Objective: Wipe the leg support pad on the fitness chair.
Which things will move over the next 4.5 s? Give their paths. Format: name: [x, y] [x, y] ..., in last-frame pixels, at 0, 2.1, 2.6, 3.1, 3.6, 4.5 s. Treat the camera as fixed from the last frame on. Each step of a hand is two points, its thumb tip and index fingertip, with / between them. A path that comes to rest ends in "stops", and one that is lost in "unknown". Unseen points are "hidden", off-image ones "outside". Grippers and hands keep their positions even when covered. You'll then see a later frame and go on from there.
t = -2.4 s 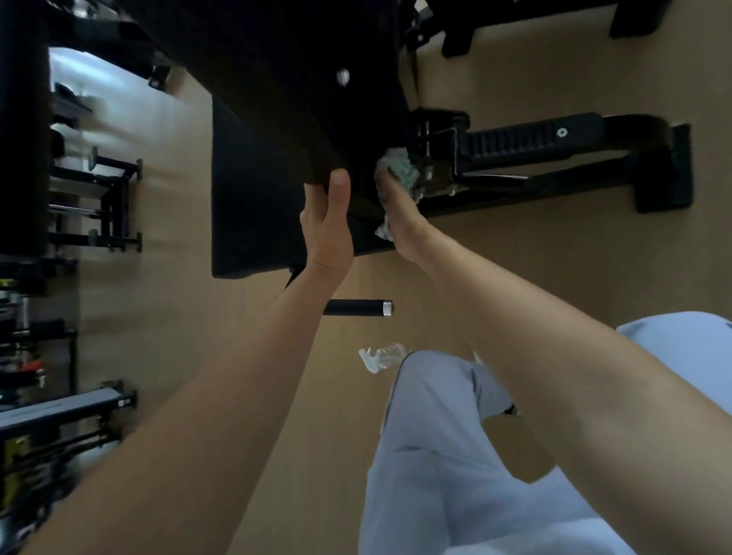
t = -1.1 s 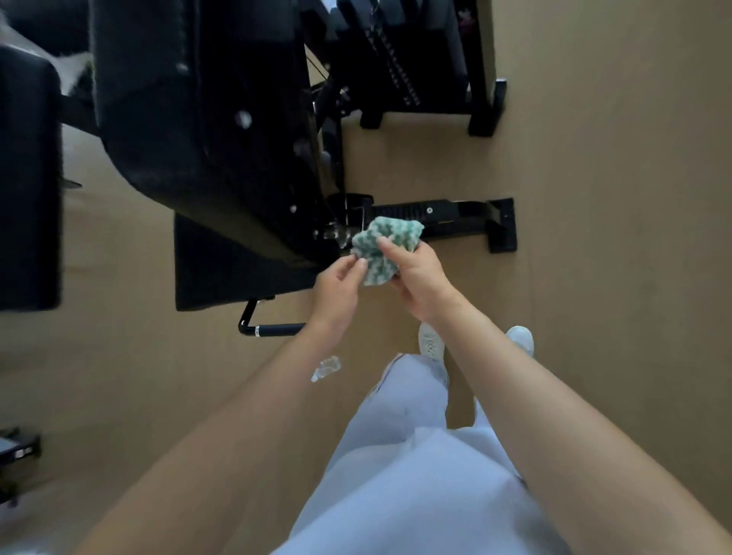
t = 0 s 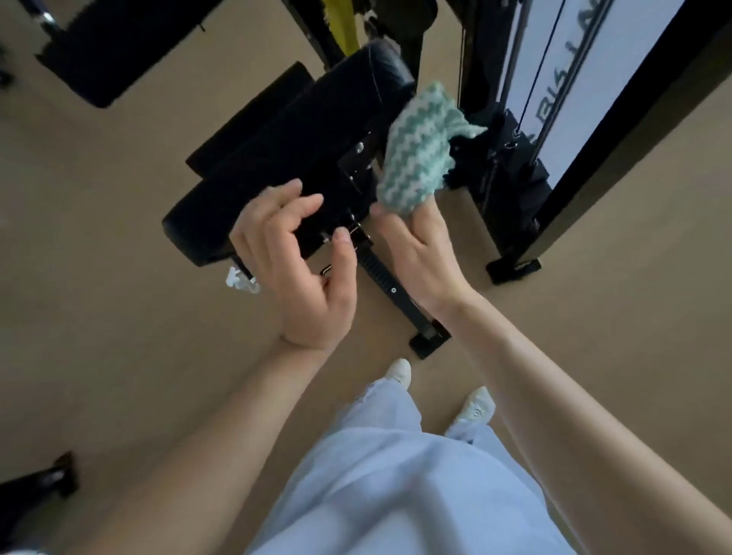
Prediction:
green and white zigzag cloth: [419, 146] [368, 163] [389, 151] [380, 77] [362, 121] [359, 112]
left hand: [333, 225]/[314, 202] [333, 64]/[317, 64] [382, 40]/[357, 57] [383, 30]/[359, 55] [414, 85]/[392, 48] [377, 82]/[365, 105]
right hand: [377, 208]/[372, 205] [401, 102]/[351, 127] [394, 111]/[371, 139] [388, 65]/[361, 114] [364, 93]/[352, 130] [361, 115]/[355, 139]

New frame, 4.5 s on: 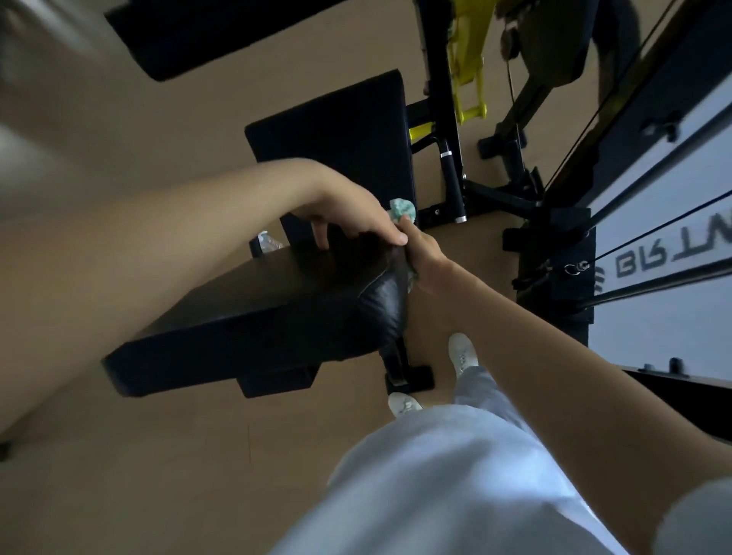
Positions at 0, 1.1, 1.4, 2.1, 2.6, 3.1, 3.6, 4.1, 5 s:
green and white zigzag cloth: [401, 212] [417, 231] [419, 202] [425, 247] [414, 228] [410, 236] [413, 253] [404, 197] [364, 214]
left hand: [406, 239]/[397, 232] [392, 227]/[387, 218] [398, 225]/[390, 218] [403, 222]/[393, 217] [396, 224]/[392, 215] [402, 220]/[395, 214] [395, 222]/[392, 215] [392, 227]/[393, 217] [390, 227]/[392, 217]
right hand: [400, 219]/[386, 234] [420, 212]/[418, 230] [414, 188]/[410, 203] [436, 230]/[426, 241] [416, 219]/[394, 233] [412, 231]/[393, 238] [422, 236]/[405, 252] [404, 170]/[397, 183] [366, 208]/[369, 221]

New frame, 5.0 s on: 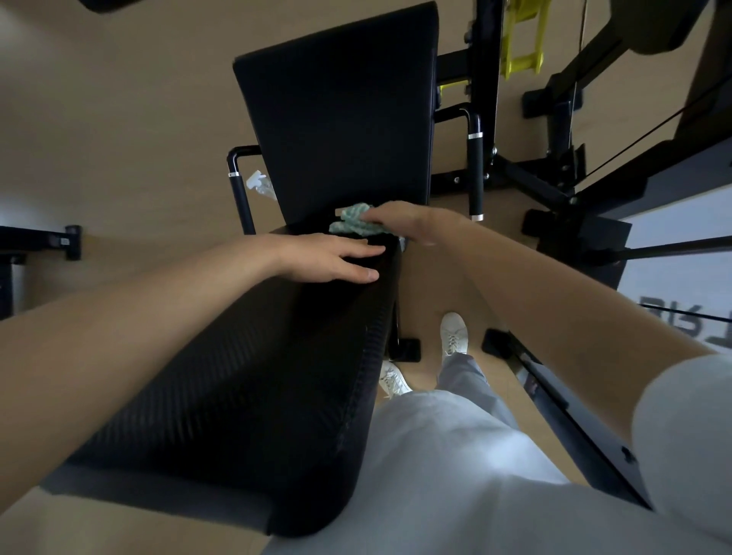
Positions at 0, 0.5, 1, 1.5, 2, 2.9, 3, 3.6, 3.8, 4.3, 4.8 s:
green and white zigzag cloth: [358, 222] [390, 239] [358, 348] [360, 444] [176, 468] outside [33, 457] [110, 441] [211, 375] [288, 366] [91, 359]
left hand: [378, 275]/[386, 246] [329, 355]/[361, 312] [283, 469]/[323, 396] [242, 513]/[282, 455] [83, 475]/[119, 447] outside outside/[29, 411] [85, 451]/[154, 413] [191, 389]/[258, 364] [272, 380]/[342, 373] [76, 334]/[107, 365]
right hand: [360, 218]/[364, 229] [392, 252]/[381, 258] [377, 374]/[344, 359] [381, 460]/[355, 433] [207, 508]/[226, 475] [3, 474]/outside [37, 470]/[9, 419] [163, 471]/[235, 480] [156, 472]/[229, 484] [169, 468]/[236, 480] [87, 419]/[117, 418]

